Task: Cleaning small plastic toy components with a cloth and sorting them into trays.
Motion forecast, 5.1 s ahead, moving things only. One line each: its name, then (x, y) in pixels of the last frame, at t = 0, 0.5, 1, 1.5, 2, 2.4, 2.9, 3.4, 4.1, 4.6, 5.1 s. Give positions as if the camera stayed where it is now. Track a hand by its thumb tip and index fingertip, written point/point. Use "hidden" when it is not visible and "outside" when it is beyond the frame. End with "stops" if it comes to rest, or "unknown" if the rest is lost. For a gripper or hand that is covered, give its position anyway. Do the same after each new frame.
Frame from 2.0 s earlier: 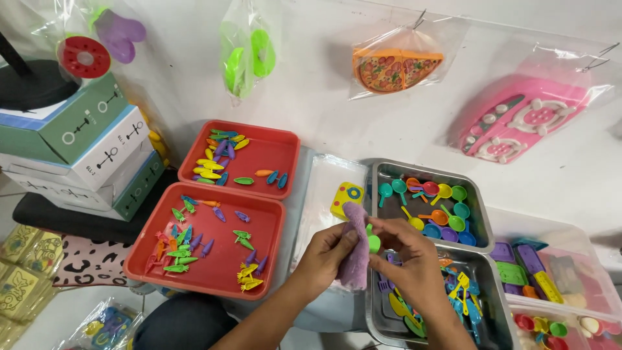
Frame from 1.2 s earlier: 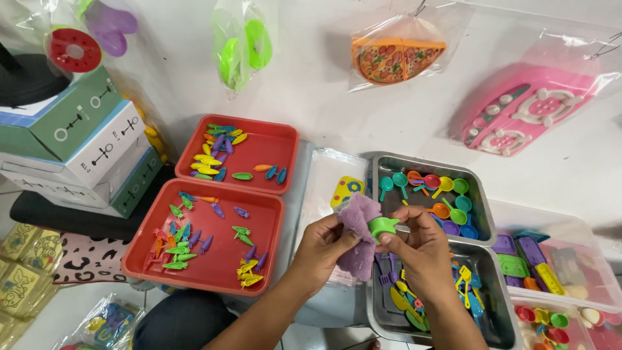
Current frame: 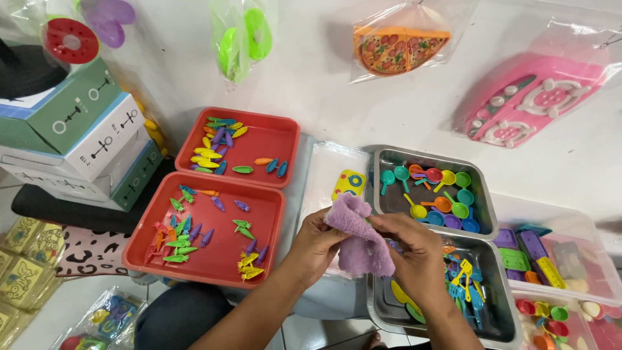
purple cleaning cloth: (361, 238) (363, 244) (365, 235) (352, 223) (353, 224) (356, 223) (352, 225) (340, 221) (295, 181) (321, 195) (328, 198)
small green toy cup: (377, 219) (376, 222) (375, 223) (374, 224) (366, 212) (379, 210) (358, 235) (382, 208) (347, 207) stops
green toy utensil set: hidden hidden hidden hidden hidden hidden hidden hidden hidden (441, 244) (407, 257)
left hand: (350, 234)/(354, 213) (361, 241)/(359, 214) (363, 233)/(363, 216) (345, 216)/(358, 206) (339, 211)/(356, 212) (328, 205)/(365, 207) (342, 217)/(353, 221) (330, 189)/(340, 212) (292, 170)/(296, 176) (323, 184)/(323, 191) (332, 185)/(328, 199)
right hand: (369, 244)/(368, 219) (379, 236)/(378, 214) (371, 244)/(368, 220) (370, 238)/(380, 224) (367, 232)/(371, 215) (368, 228)/(381, 202) (352, 255)/(360, 223) (372, 225)/(387, 201) (393, 223)/(395, 201) (447, 259)/(450, 245) (442, 256)/(441, 241)

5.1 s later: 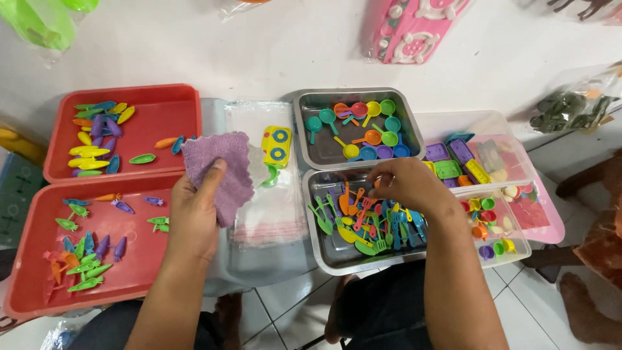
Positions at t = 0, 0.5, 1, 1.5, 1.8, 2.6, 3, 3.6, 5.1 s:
purple cleaning cloth: (223, 175) (221, 174) (225, 176) (226, 174) (226, 177) (238, 178) (269, 185) (274, 204) (262, 215)
orange toy utensil set: (354, 202) (351, 202) (347, 219) (343, 218) (341, 218) (353, 197) (342, 178) (300, 204) (293, 197)
left hand: (223, 159)/(223, 176) (223, 159)/(222, 176) (228, 161)/(228, 173) (228, 163)/(229, 172) (227, 165)/(228, 174) (238, 167)/(239, 183) (264, 175)/(265, 197) (271, 195)/(281, 198) (270, 195)/(270, 207)
right hand: (370, 198)/(368, 183) (353, 208)/(356, 194) (353, 218)/(358, 211) (356, 216)/(360, 209) (354, 213)/(358, 199) (366, 193)/(362, 186) (352, 171)/(345, 147) (316, 181)/(312, 172) (299, 185)/(300, 159)

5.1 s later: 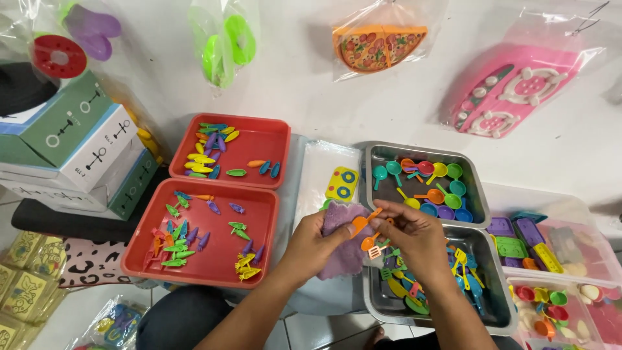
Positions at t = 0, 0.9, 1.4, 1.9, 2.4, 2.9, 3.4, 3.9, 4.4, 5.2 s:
purple cleaning cloth: (344, 241) (356, 252) (358, 257) (354, 256) (349, 248) (351, 240) (347, 225) (347, 230) (342, 242) (356, 249)
orange toy utensil set: (368, 233) (377, 223) (379, 253) (379, 258) (372, 255) (380, 239) (386, 218) (381, 213) (368, 216) (366, 215)
left hand: (354, 226)/(352, 236) (356, 229)/(349, 247) (354, 243)/(360, 237) (356, 241)/(359, 235) (354, 229)/(356, 226) (358, 228)/(358, 226) (336, 211)/(347, 205) (337, 214)/(350, 226) (349, 229)/(358, 225) (356, 230)/(357, 223)
right hand: (373, 224)/(378, 202) (374, 231)/(371, 211) (371, 230)/(362, 217) (369, 235)/(361, 223) (368, 236)/(363, 212) (378, 226)/(380, 212) (403, 208)/(405, 200) (400, 207)/(405, 201) (382, 213)/(390, 209) (372, 227)/(376, 221)

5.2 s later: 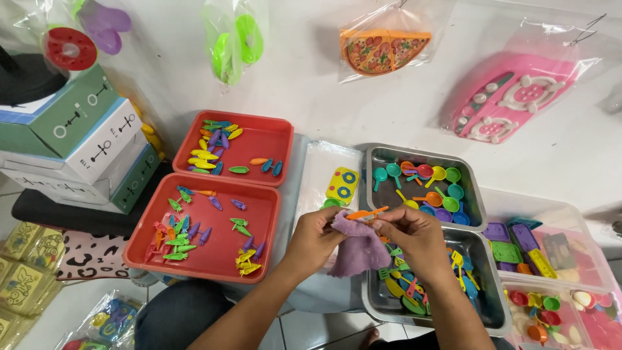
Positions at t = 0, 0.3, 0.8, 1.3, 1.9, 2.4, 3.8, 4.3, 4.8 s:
purple cleaning cloth: (357, 247) (359, 250) (353, 246) (357, 239) (357, 236) (354, 228) (338, 229) (347, 230) (351, 220)
orange toy utensil set: (366, 215) (364, 213) (363, 219) (364, 213) (368, 205) (373, 206) (370, 211) (390, 196) (385, 199)
left hand: (357, 229)/(358, 222) (356, 232)/(358, 225) (358, 235)/(355, 218) (357, 229)/(356, 215) (354, 219)/(356, 217) (345, 211)/(352, 203) (356, 222)/(346, 216) (357, 223)/(347, 219) (346, 208)/(347, 217)
right hand: (372, 227)/(377, 220) (371, 229)/(373, 222) (369, 235)/(368, 226) (369, 231)/(370, 222) (373, 223)/(373, 216) (384, 210)/(384, 206) (363, 233)/(363, 228) (378, 218)/(380, 218) (368, 220)/(371, 218)

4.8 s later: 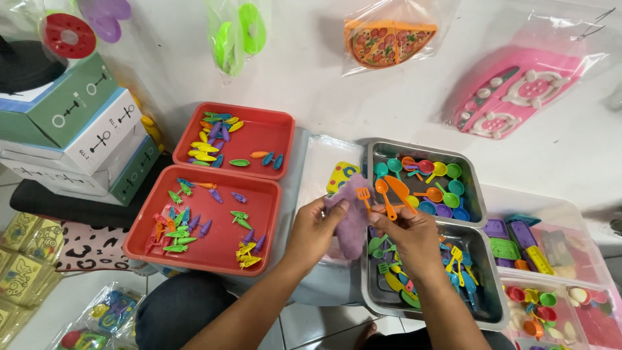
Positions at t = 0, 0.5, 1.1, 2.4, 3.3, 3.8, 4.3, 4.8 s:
purple cleaning cloth: (351, 217) (359, 228) (351, 226) (326, 204) (359, 212) (363, 215) (366, 223) (356, 216)
orange toy utensil set: (385, 195) (381, 196) (368, 198) (373, 175) (375, 201) (382, 200) (382, 205) (382, 200)
left hand: (346, 204)/(347, 213) (355, 219)/(357, 203) (350, 206)/(350, 208) (324, 180)/(334, 174) (370, 199)/(365, 195) (356, 205)/(365, 206) (367, 210)/(369, 199) (353, 202)/(360, 192)
right hand: (368, 217)/(371, 215) (367, 220)/(367, 219) (363, 226)/(354, 223) (390, 185)/(381, 179) (391, 204)/(391, 195) (395, 198)/(394, 192) (384, 209)/(382, 201) (400, 197)/(399, 188)

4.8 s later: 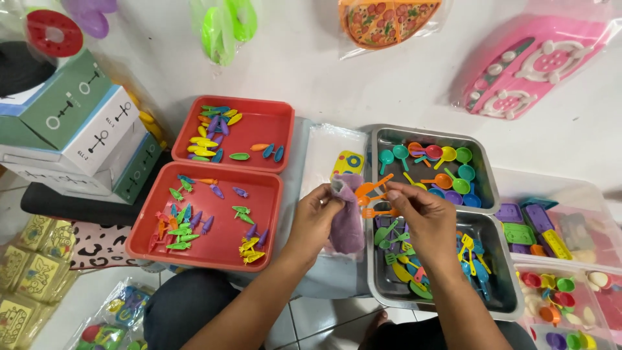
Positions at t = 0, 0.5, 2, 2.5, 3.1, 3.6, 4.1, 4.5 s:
purple cleaning cloth: (347, 216) (351, 222) (357, 233) (359, 235) (298, 186) (349, 209) (359, 217) (377, 215)
orange toy utensil set: (373, 198) (383, 229) (381, 205) (384, 208) (350, 249) hidden hidden hidden
left hand: (343, 203)/(350, 192) (348, 201)/(362, 206) (347, 207)/(359, 201) (360, 217)/(364, 210) (284, 169)/(292, 164) (348, 204)/(349, 200) (359, 211)/(355, 201) (364, 217)/(361, 181)
right hand: (391, 195)/(391, 186) (379, 220)/(386, 210) (381, 214)/(389, 185) (381, 220)/(381, 192) (361, 249)/(356, 242) (365, 211)/(369, 215) (381, 219)/(382, 189) (389, 214)/(382, 200)

